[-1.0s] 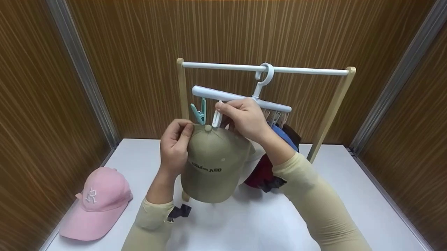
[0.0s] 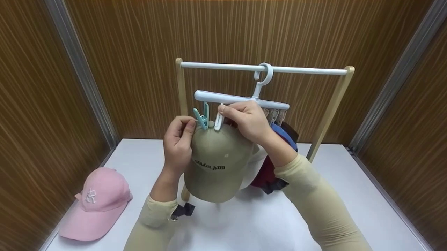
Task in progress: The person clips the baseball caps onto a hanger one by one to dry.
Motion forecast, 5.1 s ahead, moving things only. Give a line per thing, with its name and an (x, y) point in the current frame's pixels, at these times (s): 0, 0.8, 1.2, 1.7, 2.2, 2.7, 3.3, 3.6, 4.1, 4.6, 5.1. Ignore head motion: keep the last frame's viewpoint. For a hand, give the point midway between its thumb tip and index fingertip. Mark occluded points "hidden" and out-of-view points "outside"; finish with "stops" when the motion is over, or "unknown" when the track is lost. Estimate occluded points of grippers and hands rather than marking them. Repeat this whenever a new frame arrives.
khaki baseball cap: (216, 162) (218, 161) (218, 161) (218, 161) (219, 161) (220, 163) (226, 166) (227, 166) (230, 166) (232, 165) (234, 163)
left hand: (199, 121) (200, 120) (200, 121) (200, 121) (201, 122) (204, 127) (210, 131) (208, 130) (211, 133) (213, 139) (214, 145)
right hand: (230, 115) (231, 116) (226, 117) (231, 127) (235, 131) (239, 137) (245, 140) (246, 141) (248, 147) (251, 153) (253, 161)

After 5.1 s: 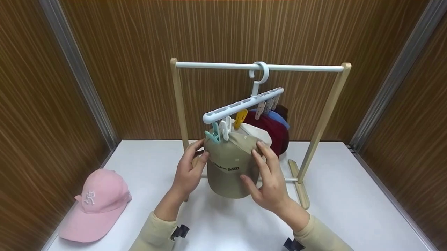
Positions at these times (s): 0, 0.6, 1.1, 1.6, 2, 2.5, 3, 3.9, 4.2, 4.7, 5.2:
khaki baseball cap: (231, 163) (232, 163) (233, 163) (234, 162) (232, 159) (230, 157) (226, 152) stops
left hand: (211, 145) (213, 147) (214, 149) (215, 149) (213, 152) (214, 155) (202, 158) (179, 155) (169, 154) (153, 154) (135, 156)
right hand: (251, 160) (253, 165) (254, 165) (252, 167) (248, 171) (242, 177) (233, 186) (212, 192) (207, 192) (195, 191) (183, 190)

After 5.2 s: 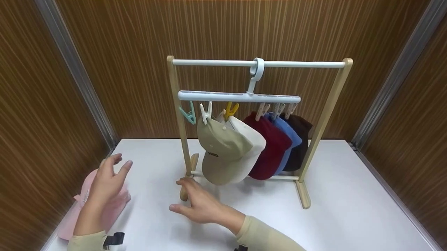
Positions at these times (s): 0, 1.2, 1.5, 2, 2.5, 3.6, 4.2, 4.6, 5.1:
pink baseball cap: (80, 208) (104, 202) (103, 196) (103, 184) (106, 177) (116, 180) (122, 187) (125, 186) (133, 188)
left hand: (130, 156) (98, 173) (102, 173) (108, 165) (117, 160) (131, 162) (135, 169) (137, 170) (140, 174)
right hand: (178, 192) (155, 192) (154, 190) (150, 179) (150, 173) (152, 172) (155, 177) (159, 174) (164, 172)

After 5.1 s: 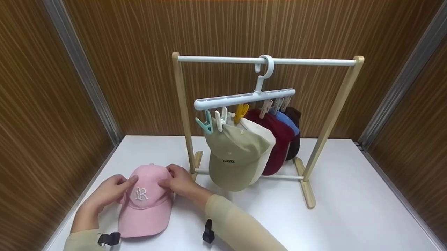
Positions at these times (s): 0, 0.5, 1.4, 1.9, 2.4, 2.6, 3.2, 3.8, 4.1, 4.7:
pink baseball cap: (147, 200) (154, 201) (164, 197) (171, 196) (176, 195) (176, 195) (178, 194) (187, 191) (189, 190) (194, 189)
left hand: (139, 180) (144, 178) (155, 176) (160, 175) (164, 172) (164, 171) (168, 167) (176, 164) (179, 162) (184, 161)
right hand: (165, 176) (170, 175) (178, 173) (185, 173) (189, 172) (189, 172) (191, 169) (199, 167) (202, 166) (207, 166)

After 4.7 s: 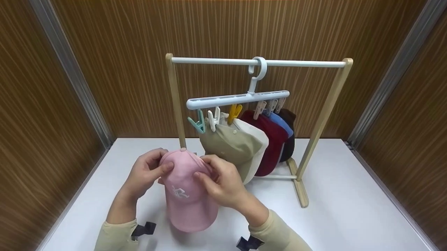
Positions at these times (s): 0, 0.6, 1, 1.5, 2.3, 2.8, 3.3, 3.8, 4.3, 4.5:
pink baseball cap: (188, 190) (195, 190) (199, 188) (204, 184) (208, 182) (207, 182) stops
left hand: (178, 162) (184, 162) (188, 159) (193, 154) stops
right hand: (200, 166) (207, 166) (211, 165) (216, 163) (220, 157) (212, 139) (200, 122) (194, 112) (191, 111) (190, 110)

